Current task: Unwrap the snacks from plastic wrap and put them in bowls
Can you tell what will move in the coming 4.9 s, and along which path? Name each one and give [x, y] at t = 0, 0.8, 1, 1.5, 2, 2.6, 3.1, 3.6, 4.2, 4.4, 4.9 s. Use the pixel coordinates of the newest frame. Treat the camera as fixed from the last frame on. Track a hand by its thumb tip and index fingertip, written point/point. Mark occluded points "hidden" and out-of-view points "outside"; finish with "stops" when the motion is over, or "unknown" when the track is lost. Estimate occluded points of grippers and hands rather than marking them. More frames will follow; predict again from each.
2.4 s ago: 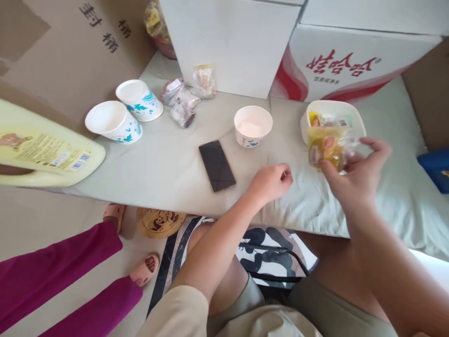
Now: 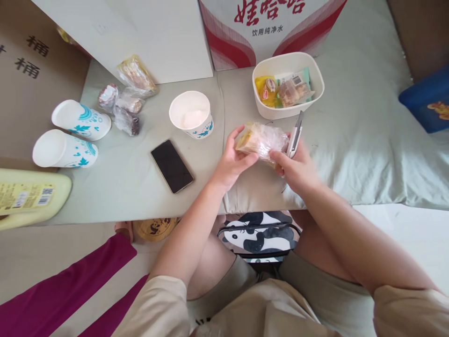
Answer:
yellow snack packet: [261, 142] [240, 136] [222, 129] [255, 154] [259, 160] [260, 152] [260, 157] [264, 171] [244, 176] [247, 181] [327, 122]
clear plastic wrap: [264, 142] [245, 137] [228, 128] [254, 152] [264, 160] [262, 152] [259, 169] [253, 184] [240, 182] [239, 182] [245, 173]
white utility knife: [295, 137] [264, 149] [271, 153] [301, 145] [304, 149] stops
left hand: [259, 152]/[244, 125] [249, 148]/[229, 127] [228, 139]/[205, 122] [243, 152]/[238, 139] [232, 149]/[229, 142] [229, 159]/[229, 158] [233, 172]/[233, 170] [246, 158]/[243, 163] [234, 154]/[233, 160] [228, 149]/[228, 155] [218, 144]/[219, 149]
right hand: [267, 152]/[276, 142] [267, 159]/[266, 154] [275, 158]/[273, 154] [300, 152]/[295, 142] [300, 158]/[293, 158] [300, 153]/[293, 151] [284, 173]/[287, 181] [274, 173]/[263, 154] [263, 176]/[251, 169] [262, 175]/[242, 168] [301, 135]/[311, 111]

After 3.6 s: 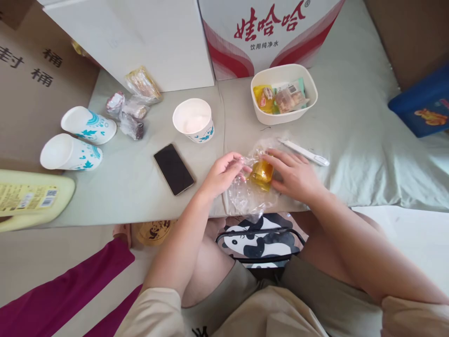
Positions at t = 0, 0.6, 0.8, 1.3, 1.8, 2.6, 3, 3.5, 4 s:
yellow snack packet: [262, 173] [246, 178] [249, 182] [323, 126] [285, 78] stops
clear plastic wrap: [253, 185] [242, 183] [241, 182] [246, 175] [249, 174] [254, 183] [265, 182] [265, 174] [260, 154]
left hand: [245, 161]/[243, 165] [233, 157]/[233, 163] [228, 152]/[228, 158] [219, 148]/[220, 153] [225, 146]/[226, 152] [231, 152]/[231, 156] [230, 150]/[231, 149] [254, 215]/[261, 179] [222, 165]/[223, 168]
right hand: [273, 175]/[261, 157] [262, 179]/[250, 171] [261, 177]/[242, 171] [297, 138]/[305, 116] [289, 84]/[287, 76] [286, 211]/[277, 197] [313, 215]/[311, 217] [308, 174]/[307, 180] [298, 165]/[302, 163]

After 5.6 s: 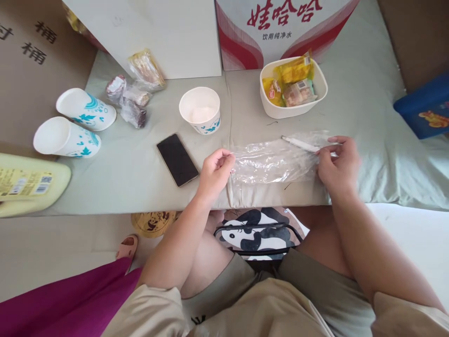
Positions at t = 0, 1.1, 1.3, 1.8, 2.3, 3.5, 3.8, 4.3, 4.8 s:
clear plastic wrap: [275, 161] [270, 165] [265, 167] [266, 171] [259, 175] [269, 157] [265, 162] [263, 178] [263, 164]
left hand: [235, 155]/[233, 162] [234, 157]/[229, 153] [227, 151]/[223, 147] [233, 158]/[229, 147] [227, 160]/[222, 150] [257, 153]/[258, 151] [258, 158]/[259, 147] [250, 147]/[249, 159] [253, 156]/[244, 142]
right hand: [322, 154]/[325, 142] [305, 163]/[311, 139] [298, 171]/[297, 147] [295, 180]/[288, 154] [290, 184]/[278, 160] [273, 156]/[275, 156] [271, 160]/[269, 148] [280, 167]/[273, 169] unknown

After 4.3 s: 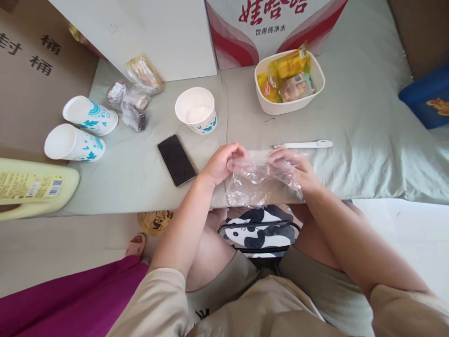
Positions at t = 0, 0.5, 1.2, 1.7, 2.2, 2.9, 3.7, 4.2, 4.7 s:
clear plastic wrap: [258, 176] [258, 162] [265, 152] [259, 157] [265, 145] [262, 157] hidden hidden hidden
dark brown snack bar: [134, 117] [134, 117] [134, 117] [134, 117] [134, 117] [134, 117] [134, 117] [131, 116] [104, 104]
clear plastic wrap: [134, 117] [134, 117] [134, 117] [134, 117] [134, 117] [134, 117] [134, 117] [131, 116] [104, 104]
left hand: [244, 145]/[244, 158] [248, 154]/[239, 140] [248, 149]/[246, 146] [249, 152]/[244, 142] [244, 145]/[231, 133] [265, 157]/[259, 152] [215, 106]/[207, 101] [148, 120]/[131, 113] [107, 97]/[105, 100]

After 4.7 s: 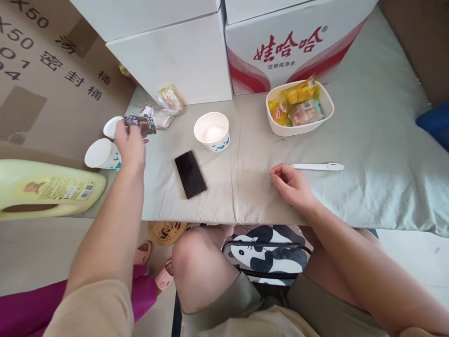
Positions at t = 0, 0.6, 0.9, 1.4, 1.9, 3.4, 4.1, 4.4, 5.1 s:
white utility knife: [316, 167] [316, 167] [316, 167] [307, 164] [273, 168] [312, 163] stops
dark brown snack bar: [140, 125] [279, 162] [259, 156] [249, 161] [257, 159] [262, 175] [268, 167] [269, 167] [266, 180]
clear plastic wrap: [140, 125] [279, 162] [259, 156] [251, 161] [259, 159] [257, 172] [270, 167] [271, 168] [265, 190]
left hand: [143, 120]/[140, 121] [260, 168]/[259, 153] [273, 168]/[254, 142] [247, 161]/[238, 148] [260, 169]/[251, 143] [240, 153]/[237, 158] [243, 164]/[244, 157] [240, 161]/[243, 164] [232, 183]/[233, 185]
right hand: [270, 177]/[271, 178] [288, 169]/[295, 164] [272, 175]/[273, 172] [316, 174]/[311, 164] [283, 176]/[273, 171] [288, 175]/[279, 172] [301, 170]/[296, 158] [309, 169]/[300, 170] [302, 191]/[301, 190]

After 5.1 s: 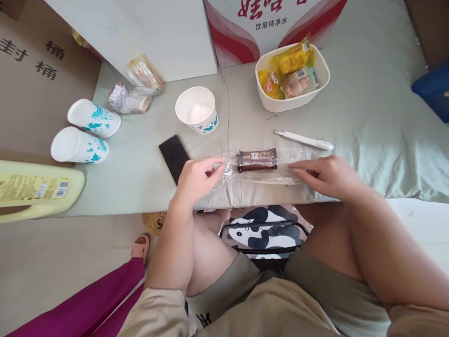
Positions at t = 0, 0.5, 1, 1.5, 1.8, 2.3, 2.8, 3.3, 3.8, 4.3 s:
dark brown snack bar: [257, 160] [257, 164] [286, 157] [306, 66] [282, 88] [288, 88] stops
clear plastic wrap: [257, 170] [252, 179] [255, 164] [258, 161] [254, 159] [254, 159] [254, 161] [246, 165] [263, 171] [267, 176]
left hand: [221, 167]/[223, 169] [237, 150]/[235, 157] [231, 137]/[227, 145] [228, 139]/[227, 146] [226, 138]/[225, 145] [226, 136]/[223, 144] [225, 137]/[222, 143] [223, 138]/[223, 145] [228, 144]/[226, 139] [257, 161]/[252, 152]
right hand: [294, 169]/[293, 168] [274, 171]/[267, 159] [270, 168]/[269, 154] [296, 91]/[304, 65] [286, 91]/[280, 78] [302, 79]/[288, 76] [289, 61]/[300, 69] [272, 177]/[261, 159] [297, 194]/[297, 199] [298, 204]/[299, 208]

